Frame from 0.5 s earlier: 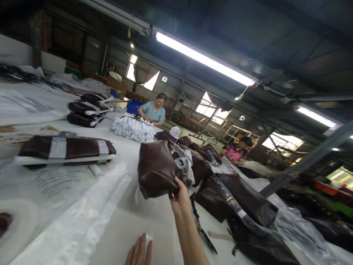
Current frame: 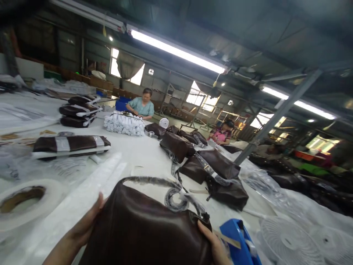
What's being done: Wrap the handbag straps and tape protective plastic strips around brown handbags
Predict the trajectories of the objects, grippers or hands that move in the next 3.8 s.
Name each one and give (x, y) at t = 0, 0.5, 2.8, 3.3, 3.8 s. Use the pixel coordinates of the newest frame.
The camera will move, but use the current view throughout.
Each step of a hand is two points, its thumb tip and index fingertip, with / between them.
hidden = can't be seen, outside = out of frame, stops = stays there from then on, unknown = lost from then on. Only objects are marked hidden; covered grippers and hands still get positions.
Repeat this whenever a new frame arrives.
brown leather handbag: (149, 232) outside (145, 250) (149, 251) (153, 253)
left hand: (111, 200)/(122, 199) outside/(111, 245) (122, 176)/(118, 175) (21, 256)/(19, 251) outside/(55, 251)

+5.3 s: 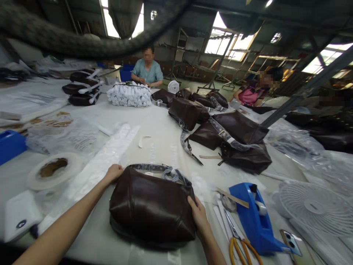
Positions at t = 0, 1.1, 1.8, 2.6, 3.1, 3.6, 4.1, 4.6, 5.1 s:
brown leather handbag: (153, 206) (160, 211) (157, 216) (156, 209) (158, 211) (155, 212) (156, 208) (156, 213) (152, 208)
left hand: (126, 164)/(124, 164) (126, 195)/(123, 181) (123, 197)/(118, 183) (145, 224)/(148, 228) (136, 225)/(136, 222) (118, 221)/(120, 221) (121, 216)/(123, 215) (118, 234)/(121, 224) (125, 223)/(134, 225)
right hand: (188, 195)/(186, 189) (197, 197)/(194, 189) (200, 200)/(202, 193) (178, 226)/(179, 230) (183, 227)/(180, 228) (190, 231)/(189, 230) (190, 225)/(189, 224) (191, 228)/(190, 223) (195, 228)/(190, 226)

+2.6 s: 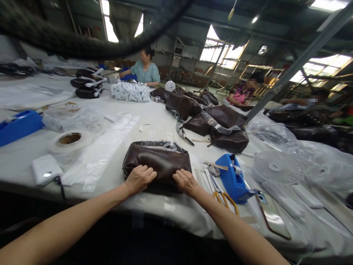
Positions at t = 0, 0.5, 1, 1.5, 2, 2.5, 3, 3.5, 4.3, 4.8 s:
left hand: (150, 174)/(152, 177) (143, 174)/(143, 171) (129, 172)/(131, 170) (131, 170)/(133, 167) (130, 178)/(133, 170) (134, 174)/(141, 175) (139, 176)/(150, 174) (138, 176)/(152, 175) (133, 166)/(120, 163) (139, 146)/(138, 140)
right hand: (175, 176)/(175, 180) (179, 178)/(176, 179) (184, 181)/(183, 180) (184, 179)/(183, 178) (185, 179)/(184, 175) (188, 180)/(184, 179) (188, 185)/(184, 185) (162, 172)/(164, 159) (163, 170)/(164, 158) (161, 175)/(165, 158)

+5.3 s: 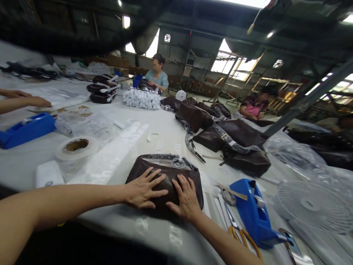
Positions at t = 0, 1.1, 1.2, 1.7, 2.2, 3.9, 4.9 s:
brown leather handbag: (164, 184) (165, 184) (167, 185) (177, 187) (227, 170) (165, 192) (163, 190)
left hand: (153, 208)/(167, 193) (134, 166)/(133, 170) (136, 168)/(135, 175) (157, 162)/(164, 172) (175, 166)/(171, 171) (144, 177)/(139, 165) (151, 205)/(168, 204)
right hand: (168, 203)/(172, 180) (171, 200)/(175, 180) (173, 199)/(175, 181) (166, 203)/(175, 181) (235, 164)/(259, 157) (177, 202)/(173, 203) (185, 209)/(185, 215)

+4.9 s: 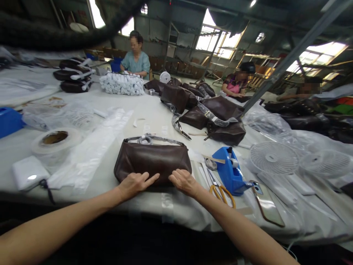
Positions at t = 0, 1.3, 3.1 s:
left hand: (143, 178)/(159, 175) (131, 174)/(119, 160) (145, 178)/(156, 174)
right hand: (173, 175)/(174, 181) (155, 178)/(154, 157) (169, 183)/(163, 164)

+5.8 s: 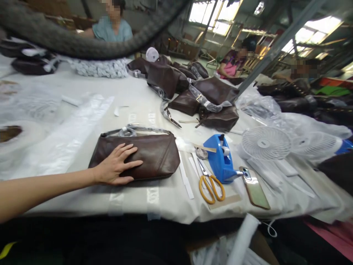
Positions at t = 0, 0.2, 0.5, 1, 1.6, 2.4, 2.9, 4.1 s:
white foam roll: hidden (230, 220) (156, 193) (143, 180) hidden hidden hidden hidden
left hand: (131, 175)/(142, 162) (128, 182)/(143, 161) (127, 177)/(143, 158) (128, 186)/(143, 159) (126, 175)/(145, 171) (129, 178)/(146, 176) (134, 178)/(146, 175) unknown

